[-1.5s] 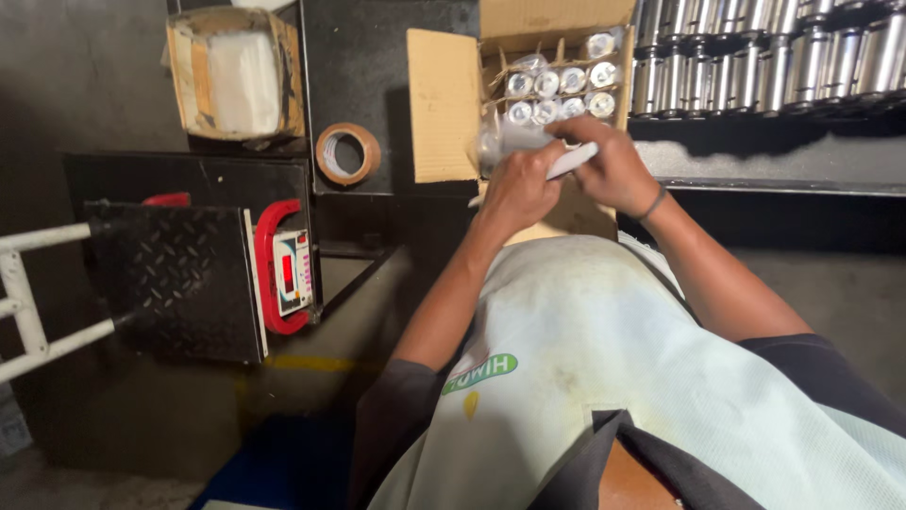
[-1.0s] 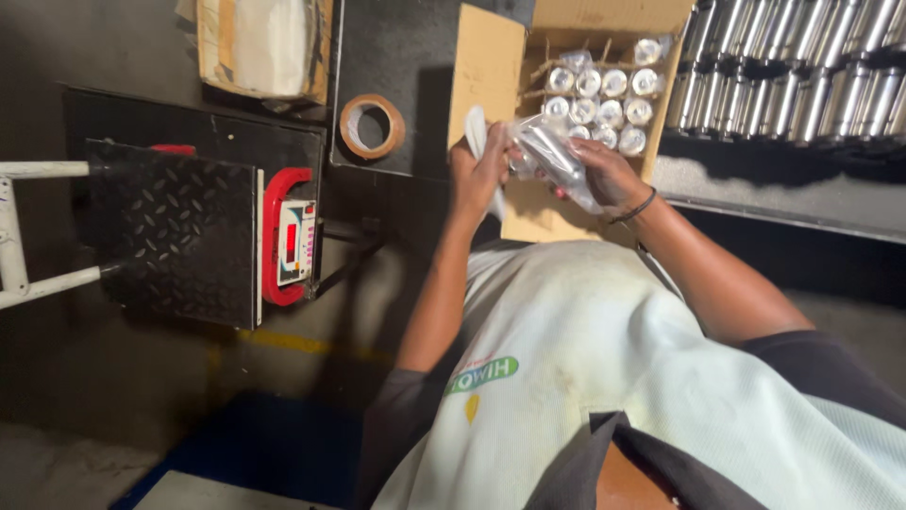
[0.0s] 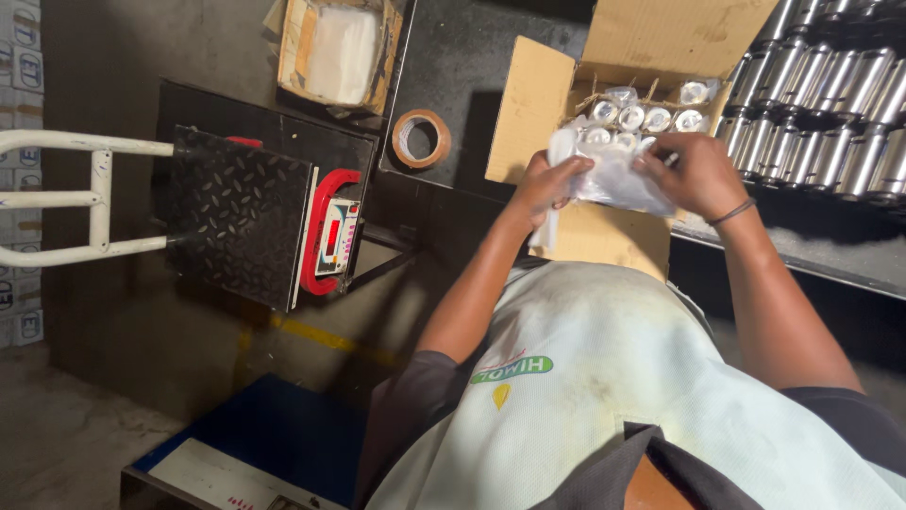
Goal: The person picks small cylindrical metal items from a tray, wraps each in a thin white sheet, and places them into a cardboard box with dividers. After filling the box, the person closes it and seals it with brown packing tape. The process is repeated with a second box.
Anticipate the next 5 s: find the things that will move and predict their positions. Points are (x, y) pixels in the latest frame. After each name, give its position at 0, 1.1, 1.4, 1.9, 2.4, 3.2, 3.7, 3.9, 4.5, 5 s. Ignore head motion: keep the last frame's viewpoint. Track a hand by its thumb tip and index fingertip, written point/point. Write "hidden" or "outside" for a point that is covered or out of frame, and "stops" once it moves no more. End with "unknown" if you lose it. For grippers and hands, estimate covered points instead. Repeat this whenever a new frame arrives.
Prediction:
bundle of thin plastic sleeves: (558, 177) (576, 152) (596, 148) (538, 193) (543, 215) (591, 171) (581, 164) (580, 169) (641, 188) (614, 207)
shiny metal cylinder: hidden hidden (738, 142) (595, 168) (590, 102) (598, 100) stops
shiny metal cylinder: hidden hidden hidden hidden hidden hidden hidden hidden (648, 168) (663, 195)
left hand: (588, 157)/(591, 159) (594, 156)/(581, 158) (616, 145)/(603, 153) (545, 142)/(553, 155) (551, 182)/(558, 178) (619, 170)/(610, 173) (609, 157)/(608, 162) (596, 165)/(582, 164) (637, 178)/(645, 164) (654, 177)/(658, 178)

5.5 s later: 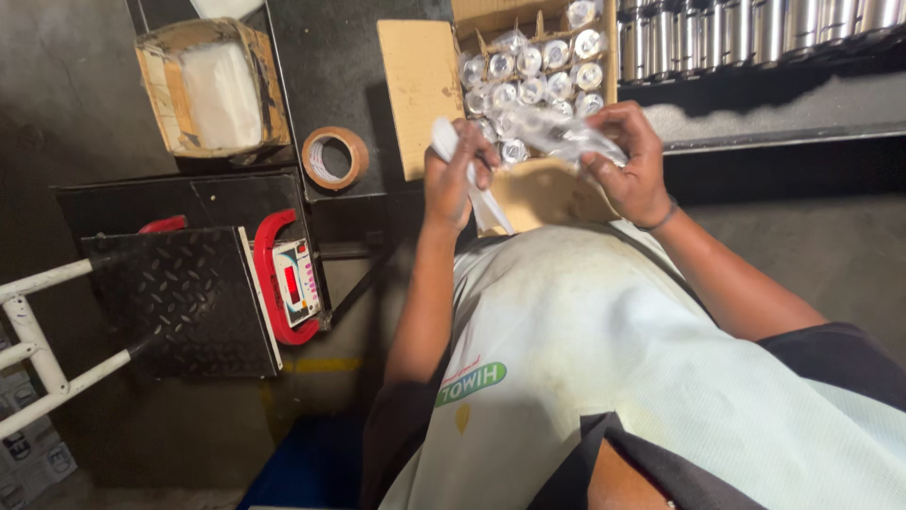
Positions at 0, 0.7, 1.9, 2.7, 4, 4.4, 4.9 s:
bundle of thin plastic sleeves: (467, 173) (527, 141) (536, 116) (496, 129) (506, 111) (548, 120) (491, 157)
shiny metal cylinder: (555, 133) hidden hidden hidden (535, 150) stops
shiny metal cylinder: hidden hidden hidden (584, 133) (562, 144) stops
shiny metal cylinder: hidden hidden hidden hidden hidden (610, 129) (579, 145)
left hand: (473, 128)/(481, 141) (521, 124)/(525, 106) (551, 125)/(540, 107) (514, 106)/(523, 116) (530, 111)/(521, 118) (573, 114)/(565, 119) (507, 113)/(512, 118)
right hand: (572, 154)/(577, 121) (556, 110)/(564, 120) (707, 77)/(770, 33) (608, 146)/(602, 120) (692, 74)/(738, 41) (630, 131)/(620, 125) (579, 160)/(577, 130)

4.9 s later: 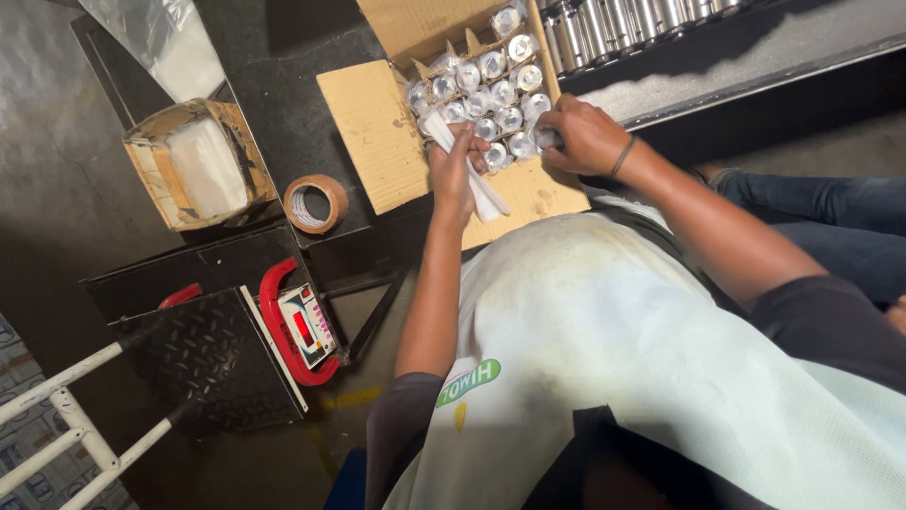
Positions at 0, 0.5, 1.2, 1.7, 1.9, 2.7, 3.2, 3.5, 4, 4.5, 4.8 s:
bundle of thin plastic sleeves: (464, 167) (485, 150) (470, 127) (504, 126) (478, 142) (459, 169) (487, 159) (442, 131) (473, 117) (509, 145) (431, 172)
shiny metal cylinder: hidden hidden hidden (539, 118) (507, 132) (412, 73) stops
shiny metal cylinder: hidden hidden hidden hidden hidden hidden hidden hidden (506, 109) (471, 125) (476, 131)
left hand: (469, 123)/(476, 127) (481, 124)/(480, 105) (486, 126)/(474, 131) (512, 127)/(512, 120) (488, 110)/(504, 113) (452, 146)/(453, 127) (512, 129)/(510, 136) (455, 126)/(449, 143) (483, 110)/(483, 104) (512, 145)/(510, 134) (415, 131)/(429, 143)
right hand: (549, 152)/(541, 124) (516, 135)/(528, 119) (598, 56)/(635, 15) (567, 114)/(562, 108) (525, 124)/(512, 114) (468, 140)/(472, 127) (513, 141)/(499, 82) unknown

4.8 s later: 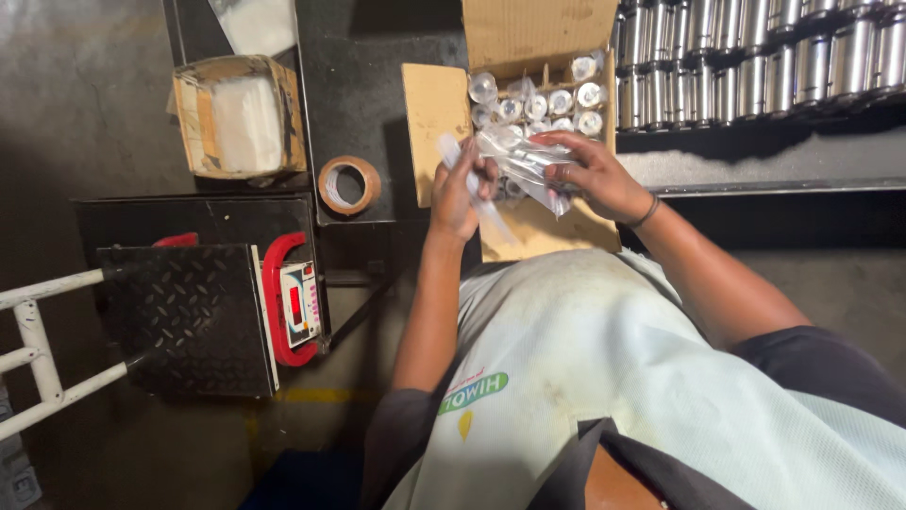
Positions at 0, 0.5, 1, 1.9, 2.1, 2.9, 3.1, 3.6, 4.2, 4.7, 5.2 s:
bundle of thin plastic sleeves: (471, 187) (488, 196) (563, 173) (560, 173) (553, 166) (581, 166) (579, 158) (528, 144) (540, 168) hidden hidden
shiny metal cylinder: (531, 160) (508, 88) stops
shiny metal cylinder: hidden hidden hidden hidden hidden hidden hidden hidden (572, 153) (554, 205) (529, 82)
left hand: (468, 145)/(477, 160) (486, 160)/(488, 153) (560, 151)/(554, 173) (545, 160)/(529, 189) (547, 155)/(535, 180) (560, 175)/(550, 172) (573, 184)/(555, 178) (509, 164)/(501, 181) (557, 187)/(547, 195) (487, 165)/(493, 189) (492, 189)/(490, 193)
right hand: (554, 160)/(544, 128) (525, 120)/(532, 77) (569, 170)/(567, 137) (578, 157)/(576, 126) (583, 161)/(576, 130) (628, 149)/(637, 119) (604, 155)/(609, 133) (733, 101)/(795, 76) (584, 174)/(574, 175) (560, 194)/(550, 172) (541, 99)/(534, 59)

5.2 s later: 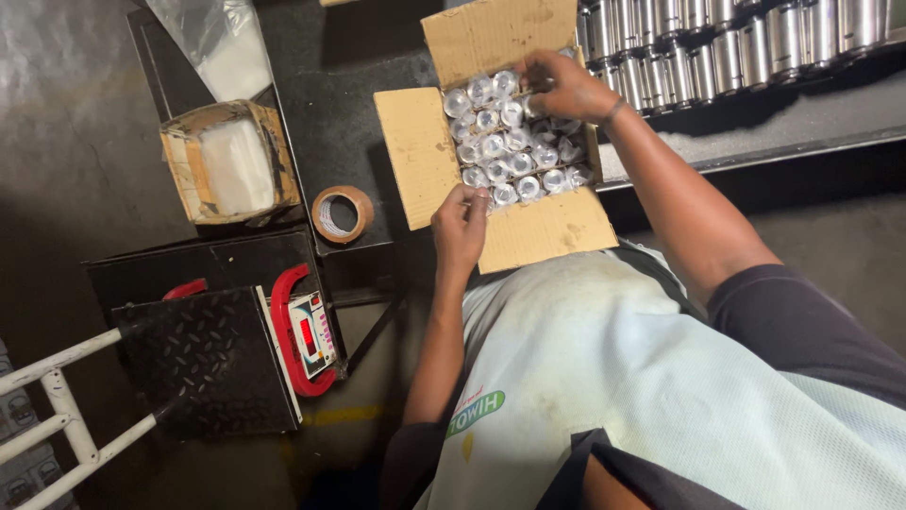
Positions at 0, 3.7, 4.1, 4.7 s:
shiny metal cylinder: hidden hidden outside (537, 68)
left hand: (484, 191)/(482, 194) (472, 169)/(446, 141) (472, 173)/(448, 146) (471, 188)/(447, 163)

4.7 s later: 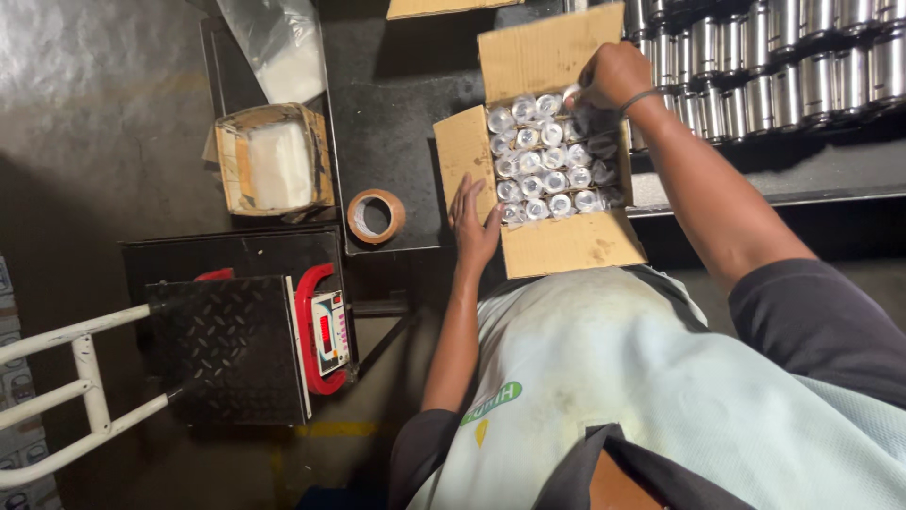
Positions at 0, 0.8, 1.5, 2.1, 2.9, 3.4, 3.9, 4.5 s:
cardboard box with dividers: (555, 156) (555, 164) (519, 206) (520, 210) (526, 201) (519, 213) stops
roll of brown packing tape: (375, 217) (375, 217) (375, 217) (375, 217) (373, 211) (542, 168) (535, 197) (546, 183)
shiny metal cylinder: (575, 96) (581, 117) hidden hidden hidden hidden hidden hidden
left hand: (501, 203)/(481, 177) (507, 217)/(505, 222) (459, 207)/(397, 173) (508, 184)/(511, 153) (552, 211)/(525, 165) (553, 221)/(529, 198) (541, 228)/(531, 203) (534, 227)/(530, 202)
right hand: (551, 106)/(566, 80) (622, 206)/(623, 230) (528, 256)/(541, 186) (602, 204)/(640, 169) (399, 233)/(380, 214) (565, 190)/(559, 178) (548, 191)/(547, 176) (570, 178)/(570, 168)

